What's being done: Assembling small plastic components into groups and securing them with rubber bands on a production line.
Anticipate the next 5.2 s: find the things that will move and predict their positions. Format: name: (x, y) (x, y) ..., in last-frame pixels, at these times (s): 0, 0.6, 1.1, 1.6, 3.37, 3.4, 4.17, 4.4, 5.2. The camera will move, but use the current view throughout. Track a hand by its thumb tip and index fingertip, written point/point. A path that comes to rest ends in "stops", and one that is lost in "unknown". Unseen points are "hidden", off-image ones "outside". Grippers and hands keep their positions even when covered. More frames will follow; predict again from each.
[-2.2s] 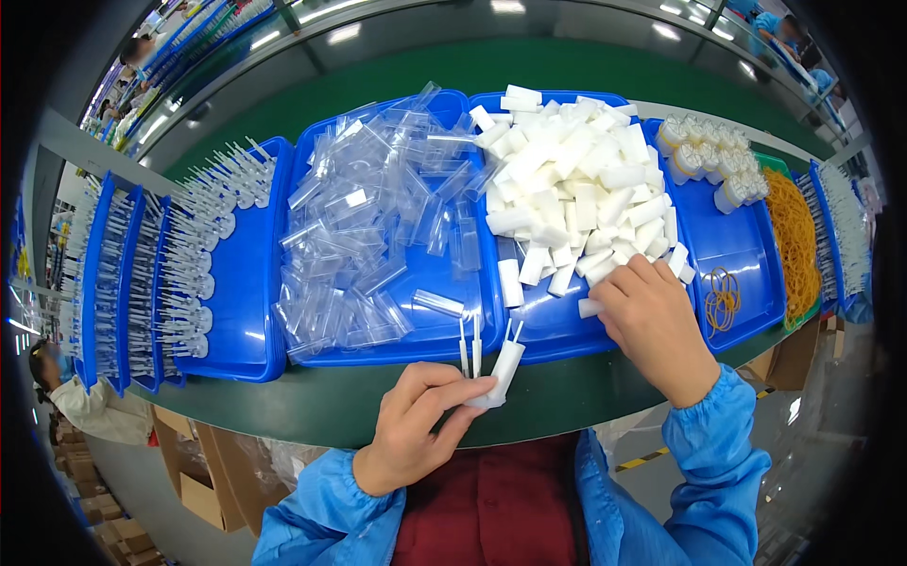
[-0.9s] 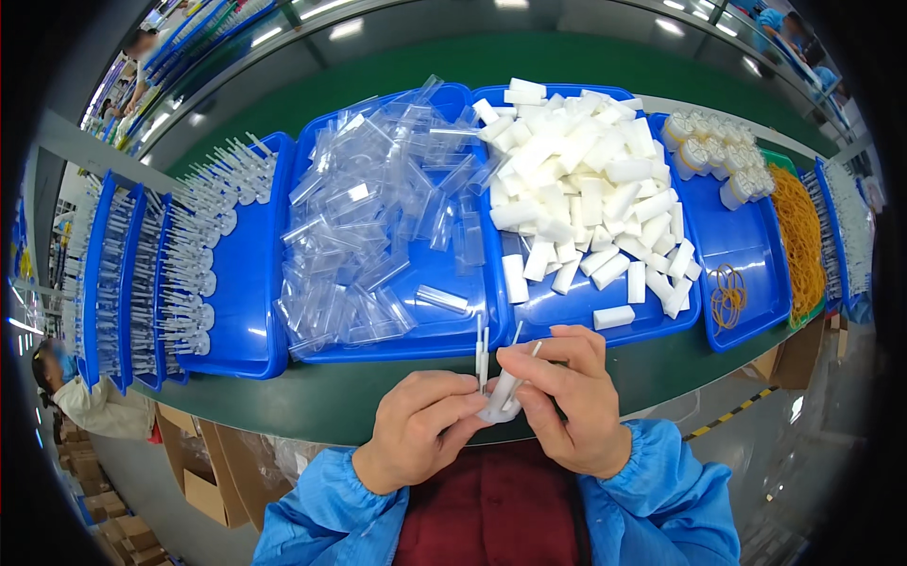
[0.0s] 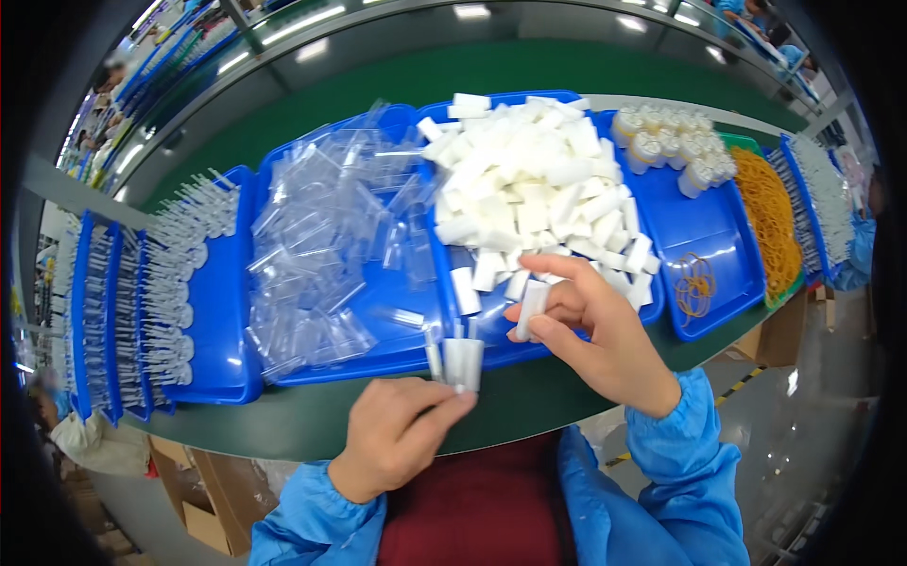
white pronged plastic holder assembly: (455, 368) (482, 393) (477, 396) (461, 391) (440, 379) (437, 376) (455, 370) (478, 391) (466, 400)
white foam wedge: (531, 310) (499, 352) (470, 402) hidden hidden hidden hidden hidden hidden
white foam wedge: hidden hidden hidden hidden (516, 333) (516, 333) (526, 304) (488, 347) (452, 387)
left hand: (440, 417)/(465, 395) (459, 450)/(484, 422) (460, 448)/(483, 430) (441, 420)/(446, 408) (437, 414)/(436, 393) (433, 410)/(433, 388) (442, 422)/(465, 391) (457, 444)/(488, 416) (464, 436)/(439, 370)
right hand: (530, 330)/(520, 294) (508, 353)/(496, 323) (497, 394)/(473, 374) (500, 383)/(489, 352) (514, 356)/(499, 322) (525, 340)/(514, 303) (521, 324)/(506, 272) (502, 340)/(486, 311) (492, 391)/(474, 366)

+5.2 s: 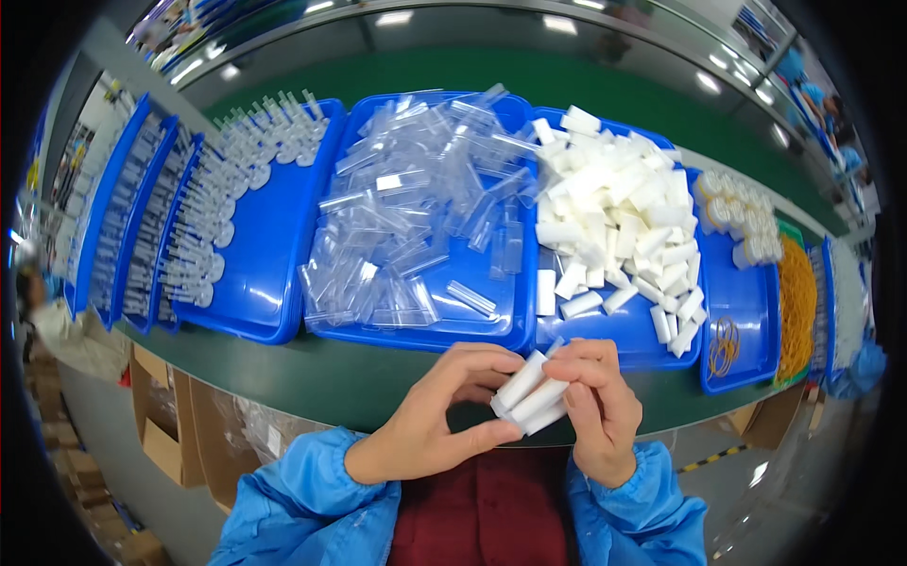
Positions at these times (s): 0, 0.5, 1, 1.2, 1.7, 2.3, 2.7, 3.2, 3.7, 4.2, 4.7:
white pronged plastic holder assembly: (530, 396) (534, 368) (514, 374) (462, 355) (446, 350) (492, 372) (502, 373) (508, 379) (489, 386) (441, 380) (451, 378)
clear plastic sleeve: (472, 299) (472, 299) (472, 299) (472, 299) (505, 324) (556, 363) (561, 365) (548, 380) (511, 400) (462, 397) (474, 397)
clear plastic sleeve: (506, 255) (506, 255) (506, 255) (506, 255) (506, 255) (506, 255) (506, 255) (506, 255) (506, 255) (506, 255) (514, 289)
left hand: (516, 431)/(512, 362) (520, 412)/(512, 367) (513, 419)/(513, 362) (467, 391)/(468, 347) (453, 384)/(451, 344) (497, 402)/(504, 364) (504, 403)/(514, 363) (488, 412)/(485, 376) (473, 413)/(478, 362) (436, 408)/(437, 362) (445, 409)/(446, 364)
right hand: (555, 393)/(548, 366) (541, 395)/(574, 358) (528, 397)/(553, 354) (543, 347)/(553, 316) (498, 293)/(521, 236) (532, 368)/(580, 335) (529, 367)/(568, 341) (528, 383)/(566, 353) (488, 422)/(512, 385) (535, 294)/(500, 256) (493, 307)/(480, 283)

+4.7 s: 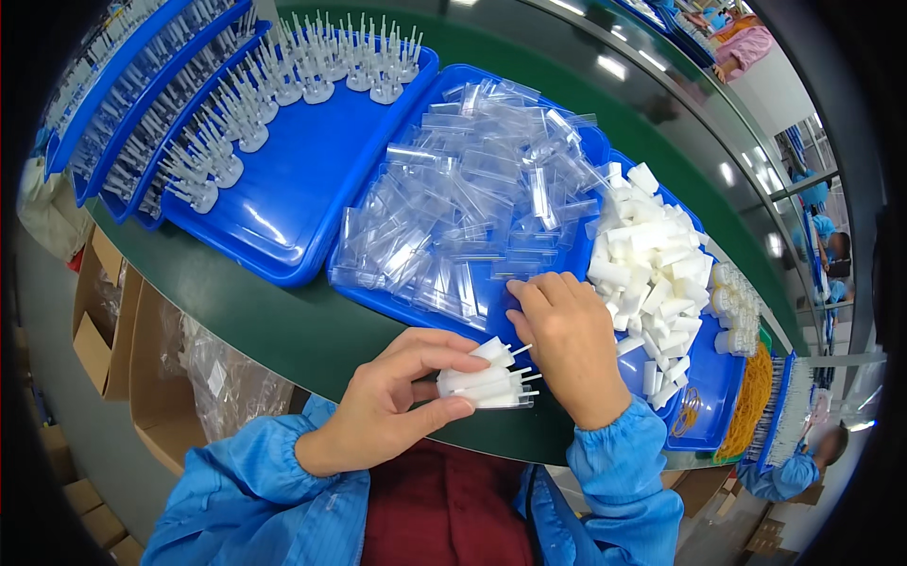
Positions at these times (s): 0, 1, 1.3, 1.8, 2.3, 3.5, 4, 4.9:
white pronged plastic holder assembly: (482, 378) (504, 379) (503, 385) (517, 389) (531, 398) (505, 368) (503, 375) (501, 387)
clear plastic sleeve: (555, 306) (557, 387) (549, 396) (545, 397) (543, 412) hidden hidden hidden
clear plastic sleeve: hidden (518, 271) (518, 271) (518, 271) (518, 271) (571, 364) (553, 386) (524, 402)
left hand: (465, 407)/(481, 362) (492, 403)/(504, 377) (501, 400)/(511, 383) (501, 420)/(528, 381) (502, 427)/(514, 390) (490, 396)/(508, 360) (490, 403)/(508, 370) (469, 412)/(486, 354)
right hand: (522, 317)/(521, 290) (536, 396)/(581, 371) (532, 406)/(577, 384) (542, 402)/(561, 381) (537, 424)/(572, 379) (566, 364)/(589, 330) (531, 386)/(565, 365) (504, 414)/(531, 371)

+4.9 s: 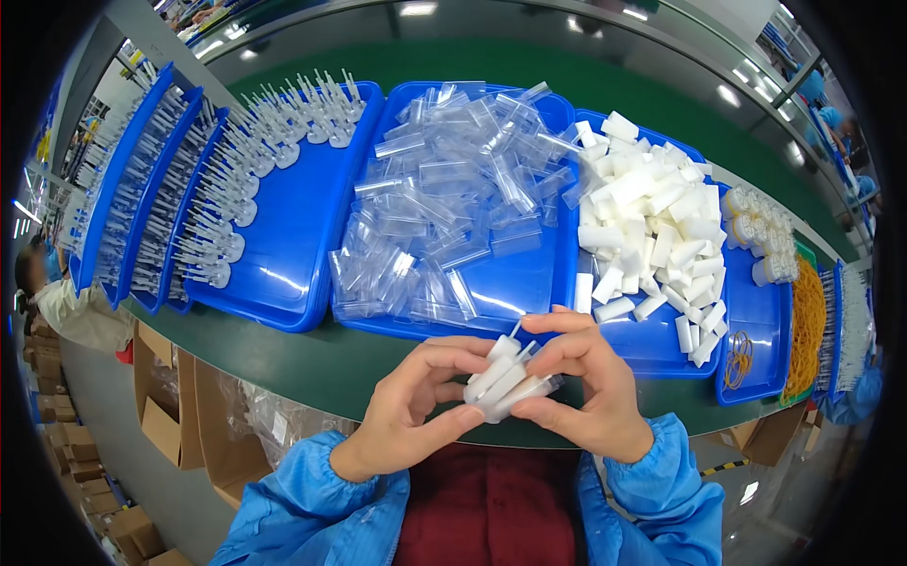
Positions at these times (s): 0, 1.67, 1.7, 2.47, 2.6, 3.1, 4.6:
white pronged plastic holder assembly: (506, 382) (488, 368) (488, 368) (513, 377) (505, 380) (459, 359) (481, 371)
clear plastic sleeve: (516, 238) (529, 370) (531, 366) (527, 392) (517, 397) hidden hidden
clear plastic sleeve: hidden (514, 225) (514, 225) (514, 225) (514, 225) hidden (531, 395)
left hand: (480, 412)/(484, 352) (485, 390)/(492, 359) (486, 390)/(492, 358) (489, 415)/(477, 362) (485, 414)/(483, 358) (448, 391)/(452, 347) (484, 390)/(486, 371)
right hand: (516, 408)/(532, 360) (523, 381)/(543, 342) (525, 379)/(545, 338) (526, 409)/(548, 361) (520, 415)/(535, 368) (530, 260)/(520, 237) (510, 400)/(553, 376)

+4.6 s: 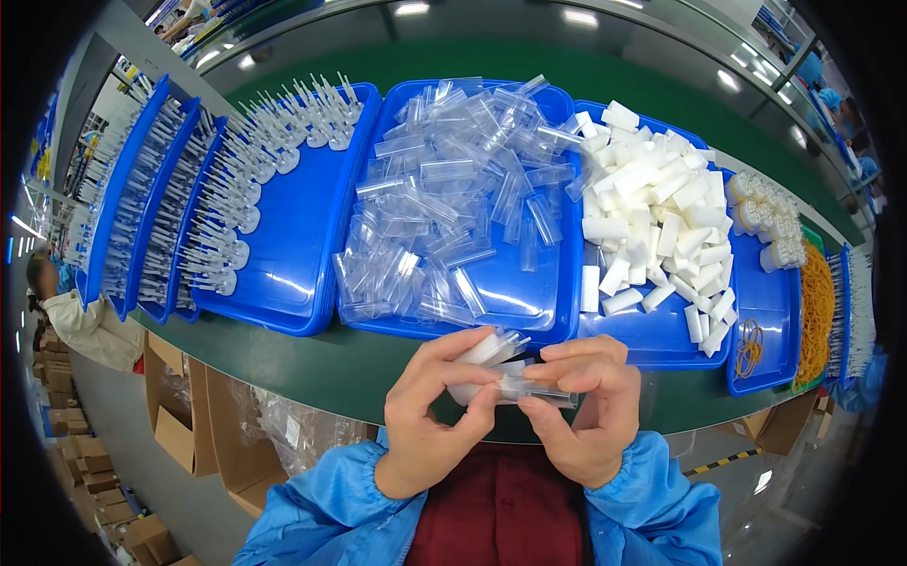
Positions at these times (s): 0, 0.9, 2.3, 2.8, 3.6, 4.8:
white pronged plastic holder assembly: (489, 369) (526, 355) (560, 403) (545, 399) (558, 413) (539, 417)
clear plastic sleeve: (539, 392) (535, 363) hidden hidden hidden hidden
yellow rubber band: hidden hidden hidden hidden (553, 416) (541, 480)
left hand: (493, 388)/(494, 369) (533, 434)/(509, 334) (584, 436)/(578, 421) (579, 435)/(572, 399) (584, 427)/(582, 393) (552, 436)/(566, 425)
right hand: (518, 398)/(560, 372) (518, 390)/(552, 300) (679, 380)/(707, 338) (775, 349)/(778, 346) (550, 444)/(569, 355) (558, 535)/(538, 501)

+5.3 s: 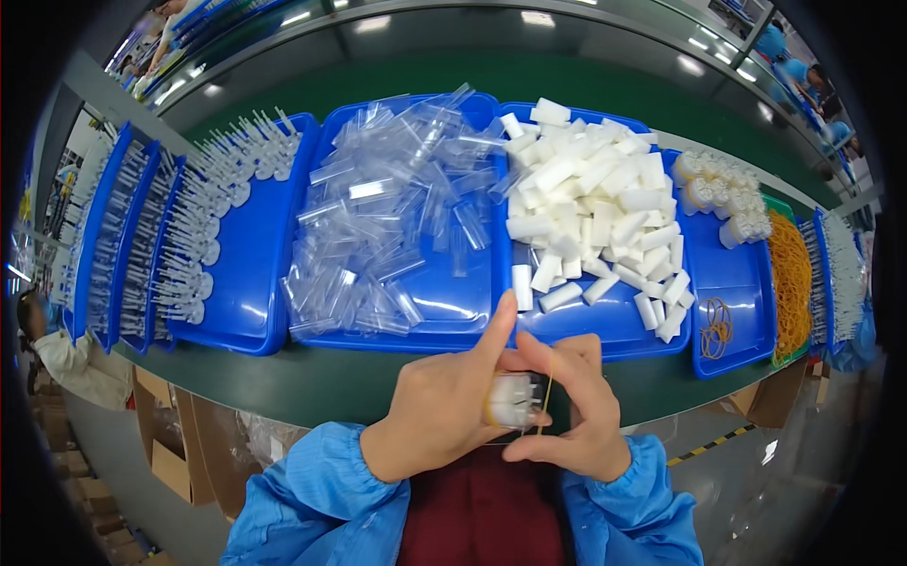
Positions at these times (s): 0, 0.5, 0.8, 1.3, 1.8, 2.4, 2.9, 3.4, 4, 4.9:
white pronged plastic holder assembly: (513, 400) (536, 383) (518, 416) (526, 410) (513, 419) (522, 433) (537, 414) (539, 397) (542, 399) (746, 222)
yellow rubber band: (544, 403) (529, 386) (519, 427) (526, 421) (514, 427) (526, 420) (543, 407) (551, 393) (550, 397) hidden
left hand: (536, 414)/(508, 296) (518, 441)/(501, 330) (500, 463)/(506, 371) (506, 473)/(503, 358) (502, 465)/(493, 382) (499, 458)/(540, 374) (524, 451)/(529, 366) (507, 435)/(507, 377) (507, 422)/(511, 380) (484, 404)/(488, 367)
right hand: (498, 447)/(523, 338) (507, 413)/(535, 382) (525, 472)/(530, 370) (524, 464)/(541, 355) (515, 468)/(525, 366) (533, 420)/(525, 360) (550, 407)/(542, 348) (554, 415)/(575, 350) (548, 426)/(575, 355) (744, 231)/(761, 212)

